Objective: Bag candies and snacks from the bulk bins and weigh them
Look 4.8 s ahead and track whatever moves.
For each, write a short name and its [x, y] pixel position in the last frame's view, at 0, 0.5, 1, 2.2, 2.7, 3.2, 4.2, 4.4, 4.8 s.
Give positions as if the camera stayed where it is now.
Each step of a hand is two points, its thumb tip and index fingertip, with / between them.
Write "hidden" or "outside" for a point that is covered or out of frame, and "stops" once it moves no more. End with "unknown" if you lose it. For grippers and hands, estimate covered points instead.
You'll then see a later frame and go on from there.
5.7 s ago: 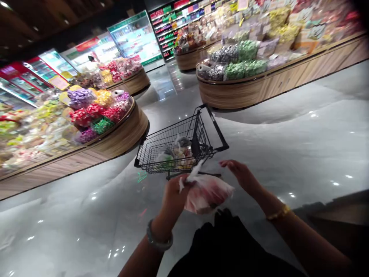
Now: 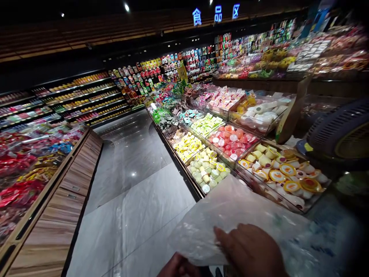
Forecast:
clear plastic bag with green print: [222, 223] [164, 196] [155, 196] [208, 115] [218, 113] [219, 117] stops
small yellow jelly cup: hidden hidden hidden hidden [241, 100] [223, 111] hidden hidden hidden
small yellow jelly cup: hidden hidden hidden hidden hidden hidden [241, 103] [236, 100] [223, 117]
right hand: [224, 243]/[216, 232] [181, 185]/[181, 186] [171, 183]/[171, 181] [239, 106]/[240, 111] [238, 102]/[243, 98] [225, 110]/[223, 110] [242, 102]/[243, 106] [237, 97]/[238, 101] [224, 114]/[226, 117]

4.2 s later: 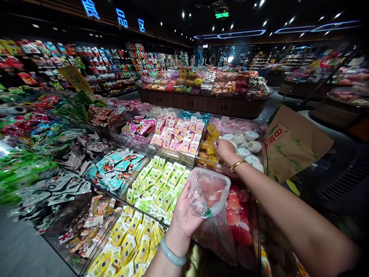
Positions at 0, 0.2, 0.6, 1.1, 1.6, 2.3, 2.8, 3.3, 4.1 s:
clear plastic bag with green print: [212, 211] [212, 210] [213, 214] [207, 204] [205, 200] [207, 211] [205, 199] [206, 198] hidden
small yellow jelly cup: [214, 145] [216, 150] [211, 194] hidden hidden hidden hidden hidden hidden
left hand: [194, 181]/[200, 179] [194, 180]/[201, 177] [195, 179]/[202, 171] [192, 177]/[195, 166] [193, 174]/[196, 174] [190, 177]/[197, 170] [190, 175]/[194, 173] [191, 174]/[195, 166] unknown
right hand: [216, 144]/[216, 148] [218, 145]/[221, 152] [211, 186]/[215, 190] [214, 135]/[219, 128] [213, 134]/[219, 126] [207, 194]/[203, 183] [213, 130]/[215, 129] [218, 125]/[217, 128] [213, 191]/[205, 188]

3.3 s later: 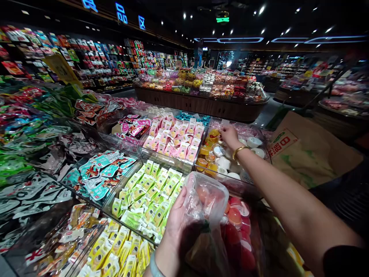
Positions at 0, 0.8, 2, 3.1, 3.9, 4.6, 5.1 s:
clear plastic bag with green print: [206, 219] hidden [218, 234] [218, 234] [215, 236] [218, 234] [220, 232]
white jelly cup: hidden [251, 149] [245, 156] [226, 228] hidden hidden hidden
white jelly cup: hidden hidden hidden [255, 172] [217, 207] [219, 224] hidden
right hand: [220, 130]/[218, 132] [215, 209]/[205, 204] [239, 165]/[243, 155] [254, 176]/[261, 171] [220, 203]/[220, 196] [223, 202]/[230, 205] [231, 164]/[222, 156]

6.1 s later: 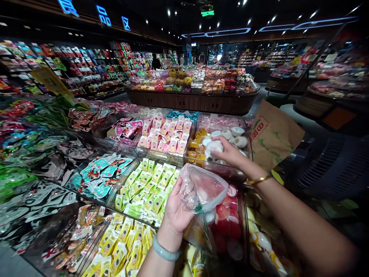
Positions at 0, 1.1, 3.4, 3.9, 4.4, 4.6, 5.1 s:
white jelly cup: [214, 148] [197, 188] hidden hidden hidden hidden hidden
right hand: [213, 153]/[211, 144] [231, 133]/[233, 126] unknown

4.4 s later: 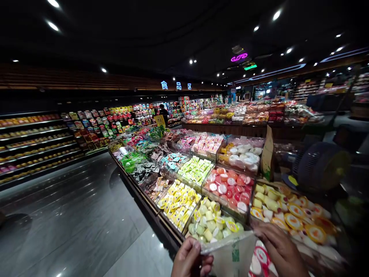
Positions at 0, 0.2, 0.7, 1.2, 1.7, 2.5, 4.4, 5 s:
clear plastic bag with green print: [229, 255] outside hidden hidden hidden hidden hidden hidden
left hand: [203, 239]/[199, 250] outside unknown
right hand: [259, 232]/[254, 232] outside outside unknown

